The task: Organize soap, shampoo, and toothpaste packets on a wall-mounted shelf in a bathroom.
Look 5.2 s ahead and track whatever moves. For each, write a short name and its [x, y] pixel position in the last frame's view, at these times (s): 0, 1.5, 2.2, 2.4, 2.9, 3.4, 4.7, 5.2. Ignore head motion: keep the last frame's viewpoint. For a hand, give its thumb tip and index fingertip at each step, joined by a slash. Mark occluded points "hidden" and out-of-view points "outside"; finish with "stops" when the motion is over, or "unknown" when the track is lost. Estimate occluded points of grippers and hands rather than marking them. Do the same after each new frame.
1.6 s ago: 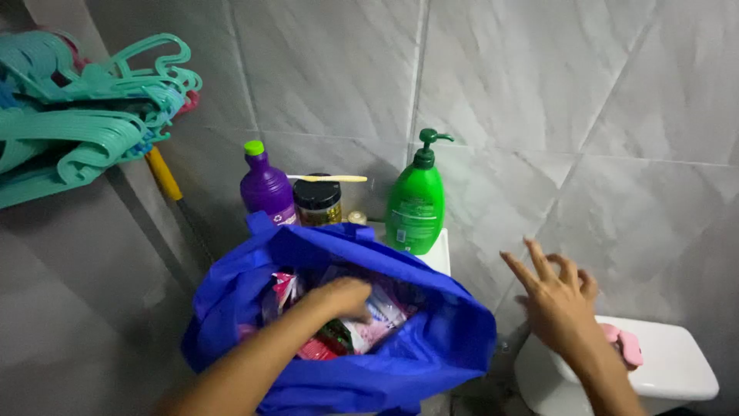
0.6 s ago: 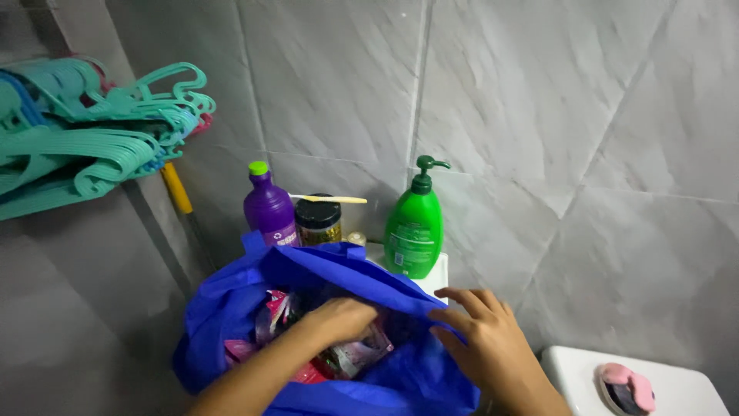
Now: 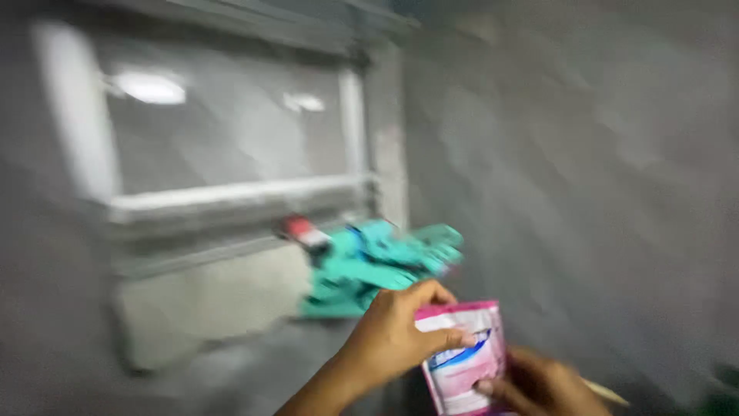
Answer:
pink Champion sachet: [464, 358] [92, 168] [100, 176] [98, 179] [102, 171] [91, 169] [108, 173] [108, 173]
left hand: [467, 342]/[445, 312] [51, 155]/[51, 121] [41, 142]/[55, 125] [27, 120]/[41, 103] [68, 157]/[20, 147] [55, 165]/[24, 151] [293, 168]/[288, 162] outside
right hand: [486, 385]/[477, 350] [128, 194]/[139, 190] [134, 190]/[159, 186] [139, 178]/[164, 177] [144, 181]/[163, 177] [137, 187]/[142, 179] [308, 171]/[313, 166] outside

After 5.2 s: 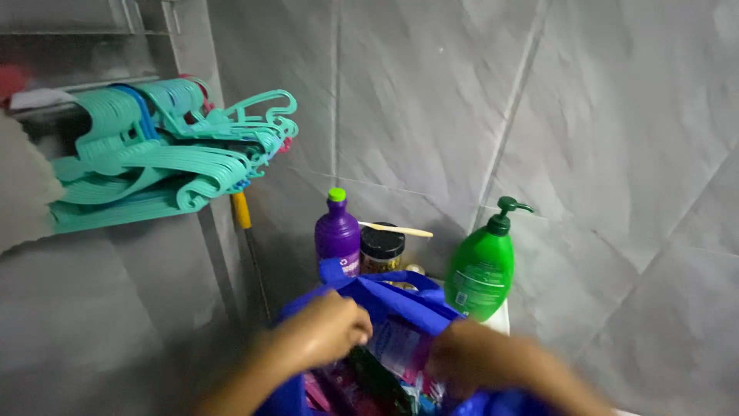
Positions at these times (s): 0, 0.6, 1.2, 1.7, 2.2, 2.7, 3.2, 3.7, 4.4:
pink Champion sachet: hidden hidden [287, 329] [227, 324] [293, 342] [234, 362] [237, 322] hidden hidden
pink Champion sachet: hidden hidden hidden [349, 358] [311, 325] [227, 349] [231, 312] outside hidden
pink Champion sachet: hidden hidden hidden hidden hidden hidden [333, 304] outside hidden
left hand: [365, 337]/[369, 332] [368, 348]/[368, 339] [290, 324]/[293, 315] [209, 307]/[216, 289] [244, 322]/[300, 297] [219, 340]/[212, 325] [207, 303]/[203, 281] outside unknown
right hand: [442, 373]/[432, 370] [427, 371]/[422, 358] [329, 377]/[330, 346] [365, 346]/[359, 352] [334, 303]/[336, 297] [323, 388]/[325, 381] [353, 269]/[341, 270] outside outside

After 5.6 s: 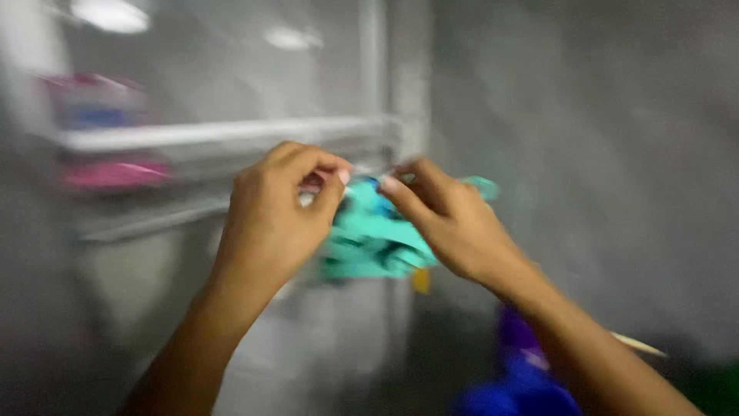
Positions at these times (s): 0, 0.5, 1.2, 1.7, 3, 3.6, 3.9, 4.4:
blue tote bag: [517, 393] [517, 393] [517, 393] [517, 393] [517, 393] [517, 393] [517, 393] outside
pink Champion sachet: hidden outside outside [408, 286] [62, 111] hidden hidden hidden
left hand: [339, 171]/[336, 165] outside outside [378, 275]/[328, 207] [24, 109]/outside [456, 249]/[445, 238] outside outside
right hand: [387, 185]/[391, 183] outside outside [435, 284]/[423, 284] [140, 131]/[161, 128] [536, 335]/[521, 323] outside outside

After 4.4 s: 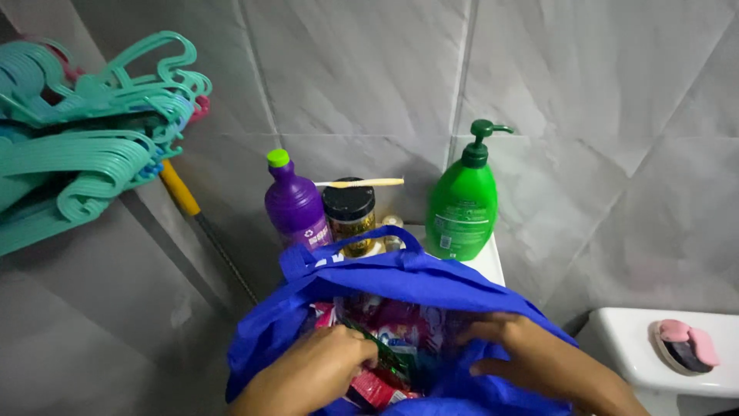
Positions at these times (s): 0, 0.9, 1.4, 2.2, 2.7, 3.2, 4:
blue tote bag: [398, 335] [404, 351] [398, 349] hidden hidden hidden outside
pink Champion sachet: hidden hidden [331, 376] outside hidden hidden hidden
left hand: [361, 372]/[373, 368] [320, 406]/[327, 393] [303, 372]/[303, 371] outside unknown
right hand: [477, 374]/[455, 347] outside outside outside unknown

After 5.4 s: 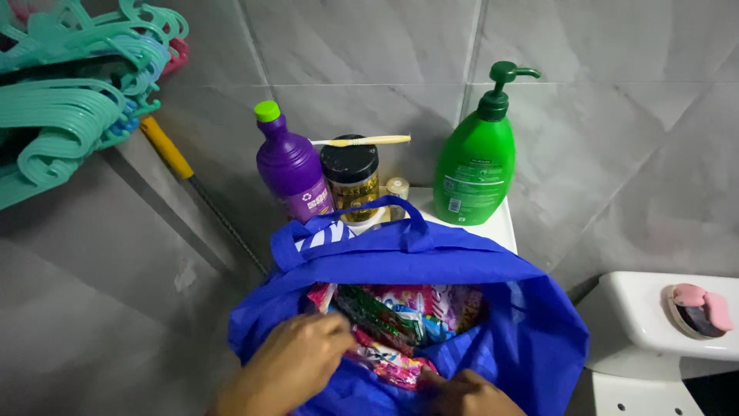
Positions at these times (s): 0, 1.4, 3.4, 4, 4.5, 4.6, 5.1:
blue tote bag: [410, 324] [398, 344] stops
left hand: [339, 350]/[350, 345] [352, 309]/[360, 289] unknown
right hand: [450, 409]/[456, 408] [458, 282]/[463, 270] outside unknown

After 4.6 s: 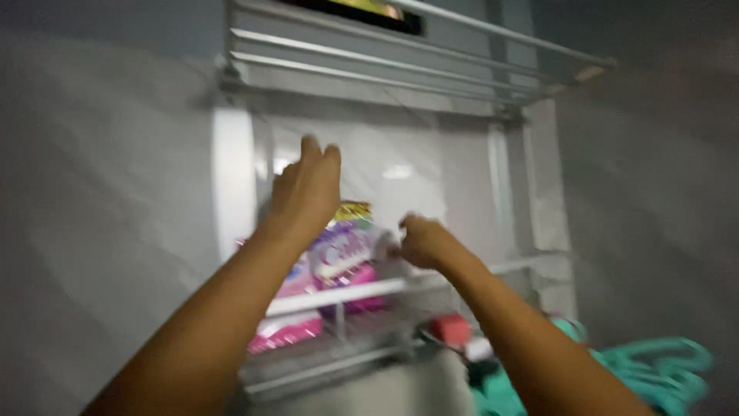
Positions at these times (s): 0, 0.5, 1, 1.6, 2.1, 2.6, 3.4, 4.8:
purple Calla XL packet: hidden hidden hidden hidden hidden outside outside [317, 225]
left hand: [325, 178]/[327, 163] outside unknown
right hand: [388, 255]/[404, 228] outside unknown

